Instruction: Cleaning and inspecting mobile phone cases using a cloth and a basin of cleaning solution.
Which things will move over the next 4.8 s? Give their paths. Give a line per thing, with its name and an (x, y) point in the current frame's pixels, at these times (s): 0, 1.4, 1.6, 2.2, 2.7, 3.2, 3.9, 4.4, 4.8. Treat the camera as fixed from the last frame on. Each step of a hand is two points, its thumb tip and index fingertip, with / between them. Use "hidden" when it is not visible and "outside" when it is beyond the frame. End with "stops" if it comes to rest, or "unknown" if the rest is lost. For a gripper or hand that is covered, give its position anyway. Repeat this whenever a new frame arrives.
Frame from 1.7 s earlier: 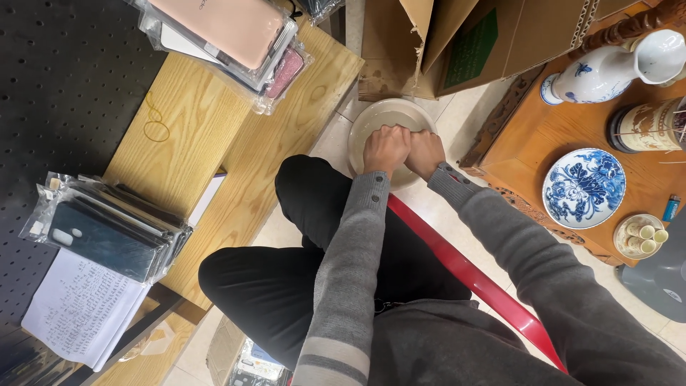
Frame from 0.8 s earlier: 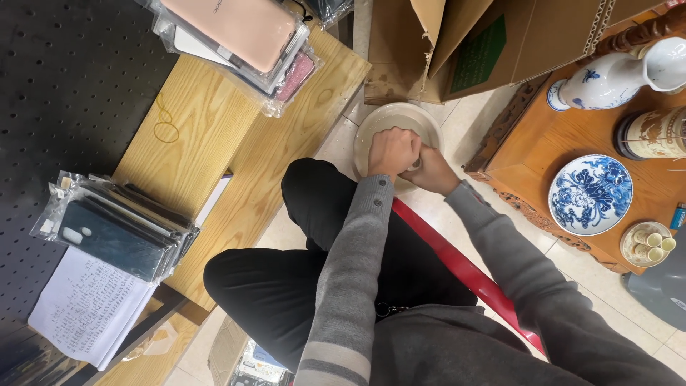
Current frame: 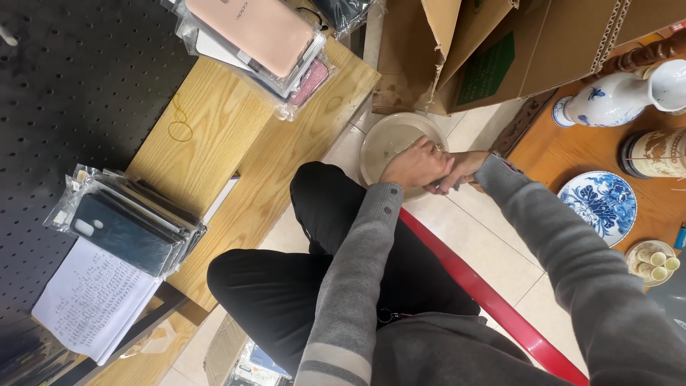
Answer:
gray cloth: (437, 184) hidden hidden (440, 158) hidden hidden hidden hidden hidden
left hand: (448, 163)/(440, 161) (426, 146)/(419, 161) (425, 147)/(418, 161) (430, 143)/(420, 163) (441, 156)/(429, 165) (429, 146)/(421, 164) (426, 146)/(420, 163) stops
right hand: (439, 194)/(429, 185) (414, 160)/(426, 143) (413, 160)/(425, 141) (471, 143)/(432, 145) (417, 191)/(406, 175) (397, 197)/(399, 183) (396, 195)/(400, 182) (400, 189)/(405, 178) (404, 184)/(409, 175)

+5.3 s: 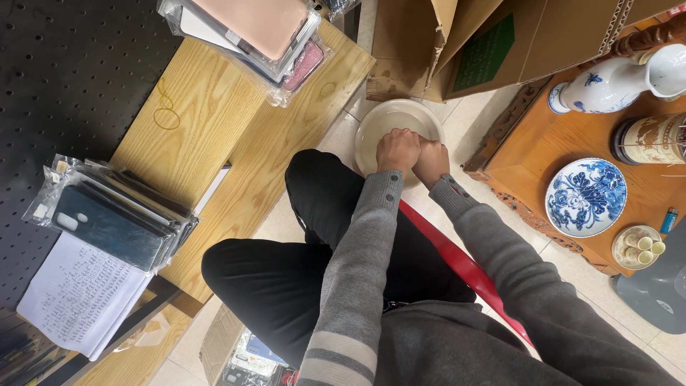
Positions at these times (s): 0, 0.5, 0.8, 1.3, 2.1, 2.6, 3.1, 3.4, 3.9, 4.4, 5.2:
gray cloth: hidden hidden hidden hidden hidden hidden hidden (420, 139) (419, 134) (421, 139) (430, 151)
left hand: (409, 129)/(408, 147) (410, 130)/(409, 148) (410, 130)/(408, 148) (410, 131)/(407, 149) (409, 131)/(408, 149) (407, 131)/(408, 150) (404, 133)/(405, 148) (396, 123)/(405, 142) (397, 118)/(404, 140) (404, 121)/(407, 143) (419, 152)/(431, 142)
right hand: (404, 166)/(408, 159) (409, 160)/(413, 156) (411, 158)/(414, 155) (415, 152)/(418, 152) (414, 151)/(416, 151) (414, 148)/(416, 148) (413, 146)/(409, 138) (403, 155)/(412, 127) (432, 131)/(434, 118) (428, 133)/(425, 130) (434, 147)/(422, 145)

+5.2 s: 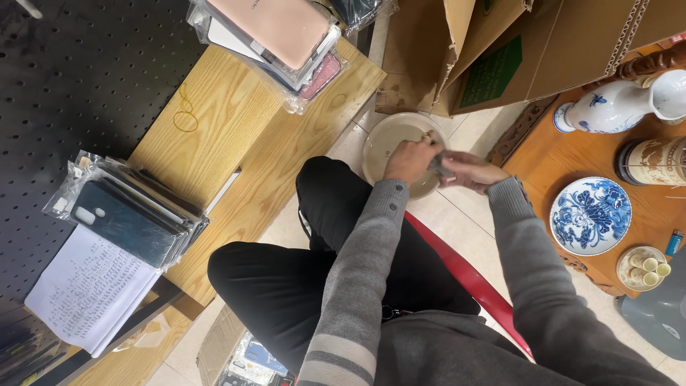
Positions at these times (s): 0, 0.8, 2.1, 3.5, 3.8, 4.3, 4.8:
gray cloth: (436, 164) hidden (422, 159) (232, 252) (283, 240) (266, 252) (269, 250)
left hand: (425, 165)/(437, 155) (406, 159)/(412, 169) (416, 165)/(409, 160) (235, 264)/(237, 261) (238, 257)/(235, 256) (251, 255)/(245, 254) (253, 262)/(247, 263)
right hand: (440, 160)/(428, 158) (421, 168)/(430, 168) (428, 152)/(435, 168) (245, 243)/(235, 246) (274, 217)/(263, 221) (249, 260)/(243, 257) (262, 264)/(259, 260)

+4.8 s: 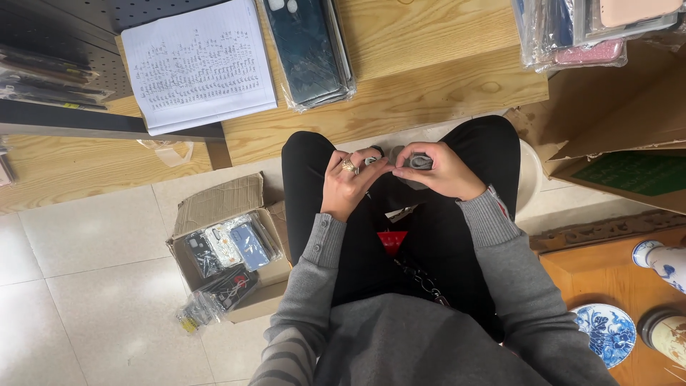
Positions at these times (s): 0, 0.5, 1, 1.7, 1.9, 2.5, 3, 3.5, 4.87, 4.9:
gray cloth: (413, 165) (423, 165) (421, 163) (389, 143) (405, 138) (409, 192) (375, 184) (408, 151) (389, 126) (389, 126)
left hand: (389, 164)/(385, 161) (385, 161)/(381, 162) (411, 181)/(404, 175) (381, 151)/(371, 155) (368, 141)/(365, 139) (409, 190)/(410, 161) (366, 162)/(367, 163) (346, 178)/(368, 148) (350, 147)/(337, 125) (349, 145)/(337, 125)
right hand: (394, 172)/(395, 166) (423, 141)/(421, 135) (432, 139)/(416, 114) (406, 140)/(408, 133) (431, 132)/(432, 131) (401, 174)/(399, 176) (391, 168)/(380, 168) (459, 123)/(447, 119) (430, 127)/(434, 107) (430, 126)/(434, 107)

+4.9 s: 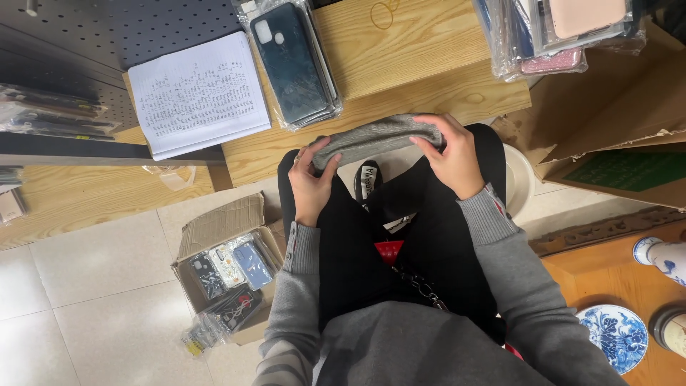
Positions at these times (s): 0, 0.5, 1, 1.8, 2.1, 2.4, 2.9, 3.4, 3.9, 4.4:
gray cloth: (375, 137) (377, 138) (371, 136) (373, 148) (378, 166) (381, 152) (381, 160) (368, 180) (374, 166) (370, 157)
left hand: (339, 158)/(327, 140) (337, 154)/(328, 143) (329, 150)/(329, 148) (335, 152)/(335, 148) (364, 162)/(367, 145) (352, 159)/(354, 142) (358, 165)/(365, 174) (343, 158)/(356, 170) (359, 165)/(331, 131) (358, 170)/(355, 152)
right hand: (413, 135)/(414, 118) (417, 132)/(420, 116) (420, 127)/(416, 127) (411, 133)/(408, 130) (376, 165)/(376, 152) (393, 154)/(389, 131) (405, 144)/(403, 131) (378, 191)/(366, 158) (392, 153)/(395, 128) (386, 162)/(382, 151)

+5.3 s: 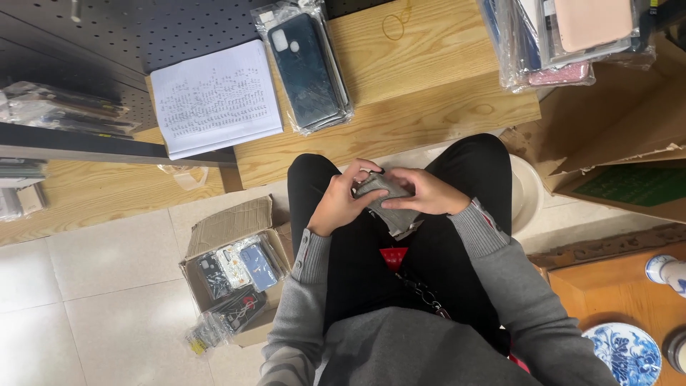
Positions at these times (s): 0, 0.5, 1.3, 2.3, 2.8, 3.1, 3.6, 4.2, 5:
gray cloth: (388, 198) (395, 173) (399, 169) (371, 204) (370, 212) (404, 177) (380, 195) (395, 180) (398, 178)
dark teal phone case in plastic sleeve: (304, 71) (303, 69) (272, 50) (359, 188) (359, 189) (378, 203) (378, 202) (381, 206) (375, 200)
left hand: (384, 190)/(378, 169) (318, 83)/(279, 91) (287, 72)/(273, 60) (338, 185)/(368, 178) (336, 184)/(367, 182) (363, 196)/(389, 199) (364, 195)/(389, 196) (360, 193)/(391, 189) (349, 190)/(379, 181)
right hand: (383, 205)/(387, 188) (390, 175)/(387, 166) (395, 164)/(393, 157) (371, 211)/(364, 205) (370, 214)/(359, 210) (398, 177)/(396, 169) (377, 193)/(367, 184) (387, 181)/(383, 173) (390, 178)/(384, 173)

